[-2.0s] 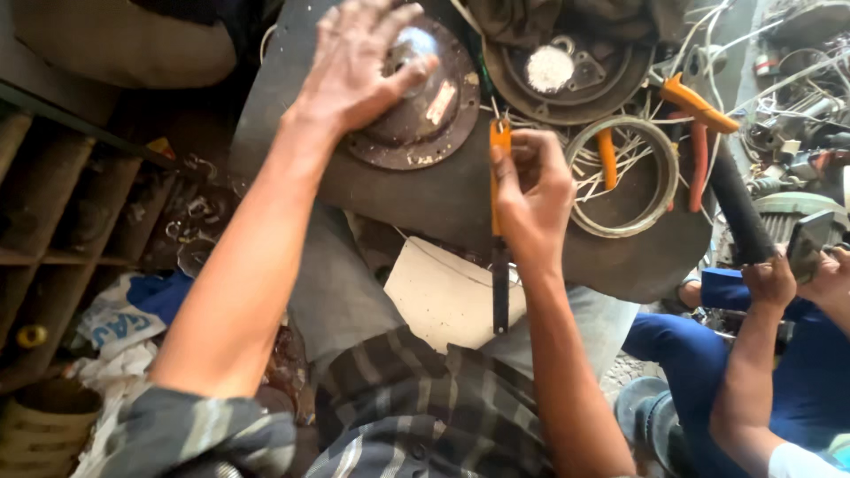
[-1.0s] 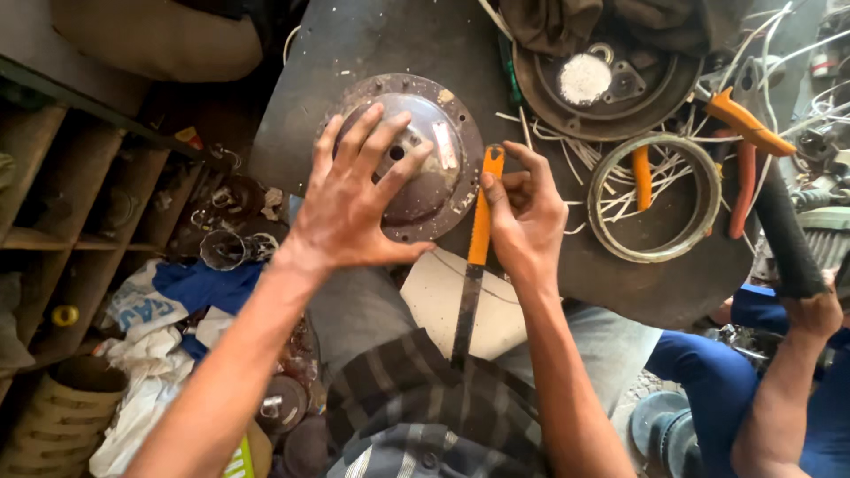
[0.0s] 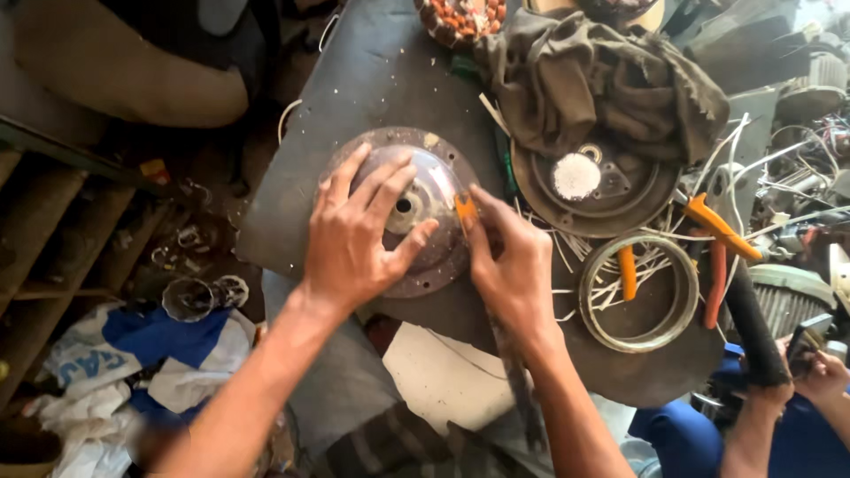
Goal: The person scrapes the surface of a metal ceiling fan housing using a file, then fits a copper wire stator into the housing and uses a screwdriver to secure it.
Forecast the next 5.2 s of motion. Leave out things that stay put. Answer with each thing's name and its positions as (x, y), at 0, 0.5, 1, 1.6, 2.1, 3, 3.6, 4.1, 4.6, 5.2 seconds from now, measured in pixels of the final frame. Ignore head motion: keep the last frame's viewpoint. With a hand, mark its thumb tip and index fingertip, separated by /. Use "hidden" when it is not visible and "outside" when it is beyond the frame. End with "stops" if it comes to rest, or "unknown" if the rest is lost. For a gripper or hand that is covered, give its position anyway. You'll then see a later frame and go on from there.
orange and black hacksaw blade (file): (502, 325) (504, 306) (502, 287) (504, 281) (497, 275) (495, 316) (463, 318) (456, 323) (457, 313) (487, 352)
left hand: (431, 224)/(409, 169) (427, 216)/(411, 171) (425, 218)/(410, 170) (419, 213)/(408, 165) (421, 213)/(410, 165) (420, 211)/(409, 163) (415, 216)/(410, 164) stops
right hand: (471, 217)/(475, 180) (467, 206)/(467, 168) (472, 200)/(466, 164) (468, 187)/(460, 151) (461, 182)/(457, 146) (469, 217)/(470, 179) (444, 209)/(450, 176) (445, 216)/(451, 183) (445, 211)/(450, 180) (449, 263)/(460, 222)

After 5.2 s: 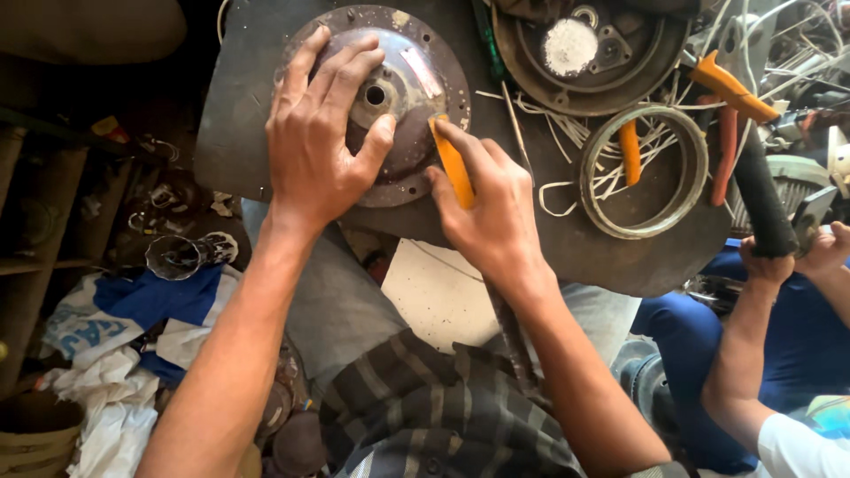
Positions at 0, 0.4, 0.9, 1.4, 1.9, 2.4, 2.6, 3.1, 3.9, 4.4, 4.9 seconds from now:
orange and black hacksaw blade (file): (486, 266) (483, 251) (483, 244) (476, 256) (475, 243) (485, 239) (474, 243) (467, 242) (478, 232) (481, 246) (479, 248)
right hand: (435, 173)/(442, 122) (422, 158)/(418, 104) (427, 146)/(420, 96) (421, 150)/(417, 94) (415, 141)/(408, 83) (422, 160)/(410, 116) (420, 157)/(408, 112) (418, 144)/(415, 98) (428, 140)/(427, 104) stops

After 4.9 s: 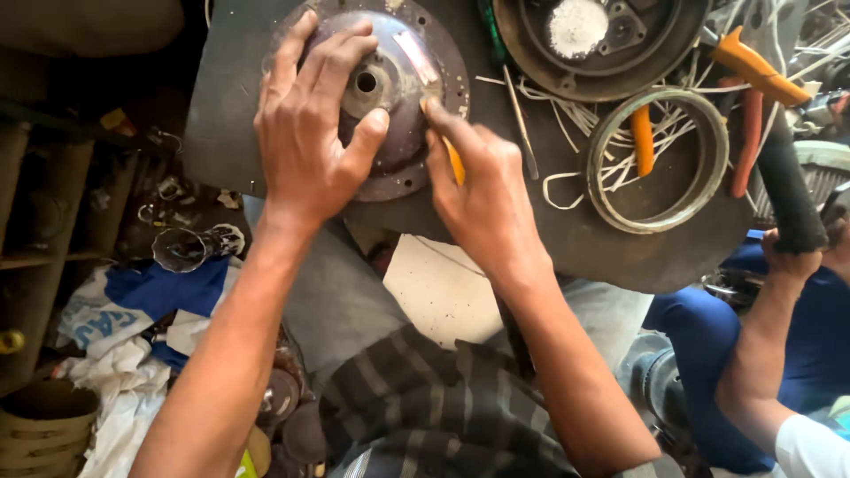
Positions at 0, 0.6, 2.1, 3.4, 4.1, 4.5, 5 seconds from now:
orange and black hacksaw blade (file): (486, 246) (486, 241) (485, 253) (494, 246) (490, 232) (498, 237) (511, 228)
right hand: (430, 135)/(427, 94) (432, 133)/(430, 93) (435, 132)/(432, 99) (447, 125)/(446, 90) (445, 128)/(445, 89) (446, 118)/(444, 75) (447, 120)/(440, 77)

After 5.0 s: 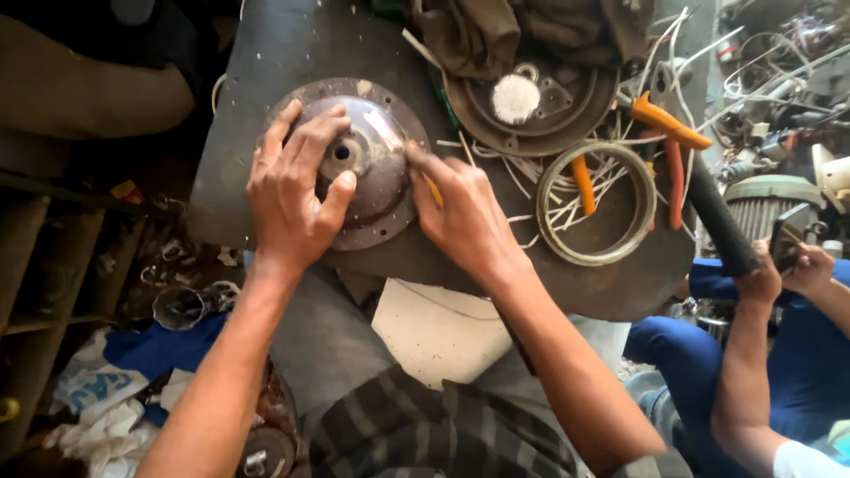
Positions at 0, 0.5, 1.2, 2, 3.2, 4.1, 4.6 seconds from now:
orange and black hacksaw blade (file): (478, 268) (489, 244) (497, 249) (474, 269) (472, 312) (482, 295) (486, 295)
left hand: (360, 173)/(347, 124) (357, 173)/(346, 124) (350, 175)/(346, 123) (346, 179)/(339, 128) (346, 178)/(338, 125) (324, 174)/(311, 126) (298, 197)/(311, 187)
right hand: (417, 181)/(409, 147) (423, 171)/(409, 137) (423, 171)/(403, 138) (410, 199)/(397, 172) (404, 199)/(396, 173) (469, 211)/(483, 177) (492, 244)/(513, 223)

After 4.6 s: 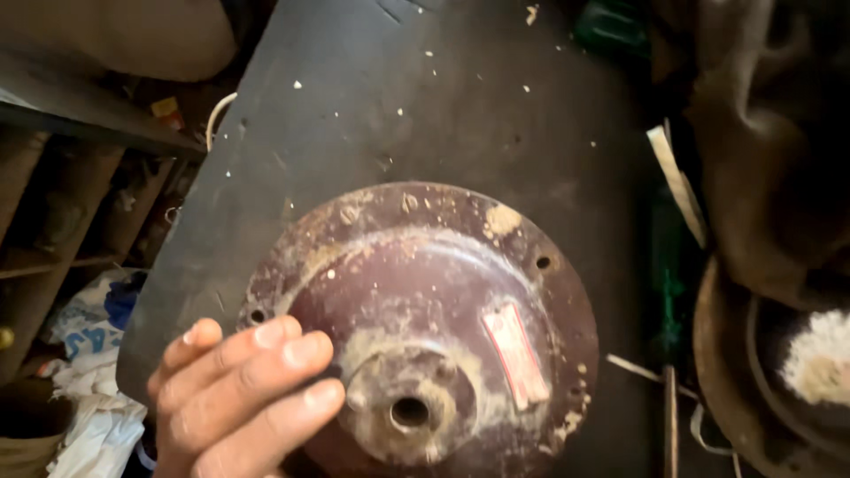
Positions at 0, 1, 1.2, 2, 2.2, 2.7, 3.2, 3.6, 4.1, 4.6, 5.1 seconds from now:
domed maroon metal fan housing: (418, 358) (446, 422) (445, 402) (428, 359) (425, 360) (419, 351) (420, 344) (413, 337) (410, 332) (417, 332) (419, 335)
left hand: (293, 445)/(328, 385) (527, 450)/(549, 387) (522, 434)/(528, 363) (504, 404)/(530, 334) (505, 409)/(534, 339) (355, 318)/(345, 228) (379, 321)/(361, 237) (375, 317)/(353, 229) (373, 310)/(351, 228) stops
right hand: (589, 398)/(631, 377) (620, 472)/(675, 447) (622, 477)/(676, 450) (600, 451)/(655, 426) (592, 454)/(648, 434) (574, 454)/(631, 421) (502, 433)/(483, 372) (485, 434)/(470, 379) (472, 418)/(458, 372) (479, 400)/(462, 356) (491, 398)/(469, 363)

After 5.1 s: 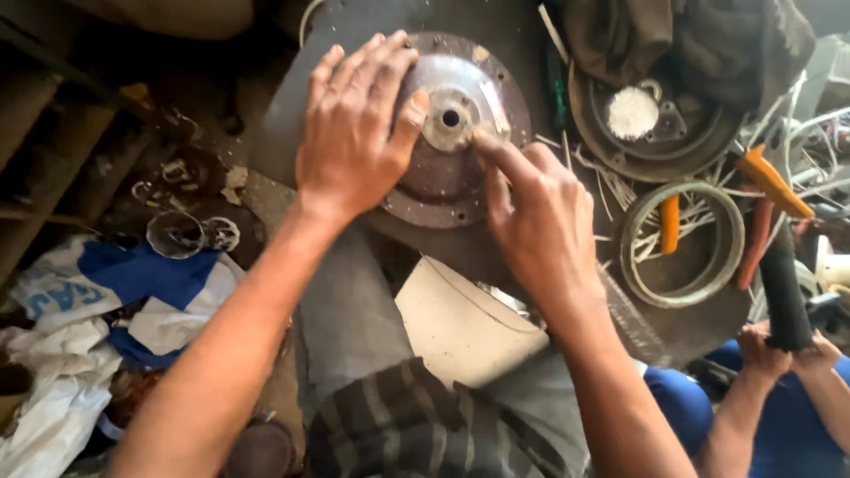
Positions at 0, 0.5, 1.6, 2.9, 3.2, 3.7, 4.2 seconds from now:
orange and black hacksaw blade (file): (580, 255) (559, 226) (575, 226) (611, 236) (606, 244) (604, 255) (589, 220)
right hand: (490, 155)/(478, 126) (474, 147)/(463, 118) (485, 147)/(474, 115) (487, 174)/(468, 133) (492, 175)/(471, 131) (493, 182)/(478, 143) (487, 153)/(472, 125)

